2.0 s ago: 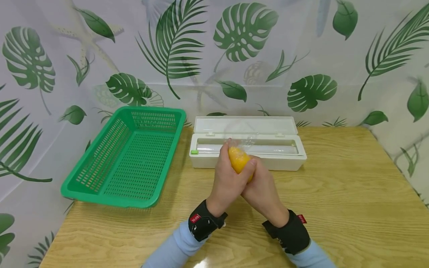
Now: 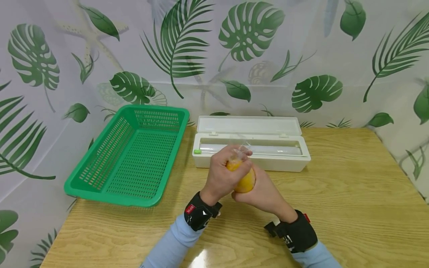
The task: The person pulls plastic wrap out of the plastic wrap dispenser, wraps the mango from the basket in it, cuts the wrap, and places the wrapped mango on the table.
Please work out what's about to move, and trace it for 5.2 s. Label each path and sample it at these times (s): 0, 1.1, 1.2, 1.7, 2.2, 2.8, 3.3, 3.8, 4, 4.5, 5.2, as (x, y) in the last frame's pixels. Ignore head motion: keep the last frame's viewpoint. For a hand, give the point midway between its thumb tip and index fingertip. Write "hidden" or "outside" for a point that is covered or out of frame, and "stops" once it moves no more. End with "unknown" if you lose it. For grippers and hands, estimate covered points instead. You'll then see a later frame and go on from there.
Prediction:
yellow mango in plastic wrap: (241, 175) (244, 164) (243, 165) (244, 168) (244, 167) (245, 166) (247, 162) (247, 163) (247, 163) (246, 165) (241, 178)
left hand: (253, 160) (252, 147) (251, 147) (246, 149) (243, 149) (242, 143) (231, 143) (225, 139) (227, 141) (234, 143) (251, 159)
right hand: (239, 178) (247, 166) (248, 165) (246, 168) (246, 168) (249, 164) (260, 156) (260, 157) (260, 156) (254, 160) (246, 175)

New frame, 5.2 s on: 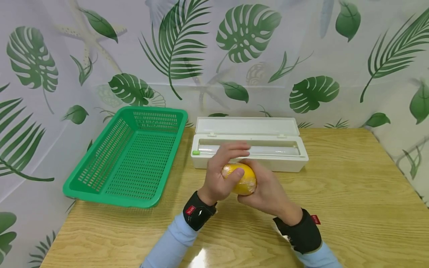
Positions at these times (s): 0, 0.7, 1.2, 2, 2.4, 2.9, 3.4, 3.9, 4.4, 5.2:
yellow mango in plastic wrap: (239, 179) (245, 195) (247, 201) (242, 185) (244, 175) (240, 180) (241, 175) (241, 168) (243, 164) (263, 156)
left hand: (249, 159) (254, 181) (259, 189) (245, 165) (253, 159) unknown
right hand: (244, 176) (244, 196) (246, 204) (241, 183) (242, 172) (240, 175) (240, 172) (244, 168) (247, 164) (258, 155)

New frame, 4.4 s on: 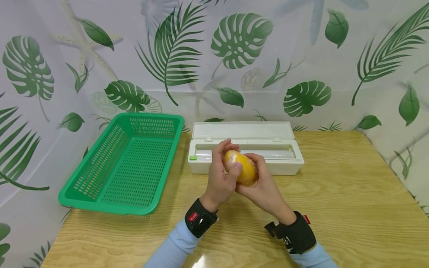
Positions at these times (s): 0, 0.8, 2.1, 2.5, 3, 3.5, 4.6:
yellow mango in plastic wrap: (240, 167) (259, 159) (244, 159) (246, 164) (243, 169) (242, 178) (240, 189)
left hand: (241, 151) (253, 157) (251, 165) (244, 163) (242, 165) (243, 172) (241, 186)
right hand: (244, 168) (254, 159) (251, 157) (253, 161) (250, 165) (249, 175) (248, 185)

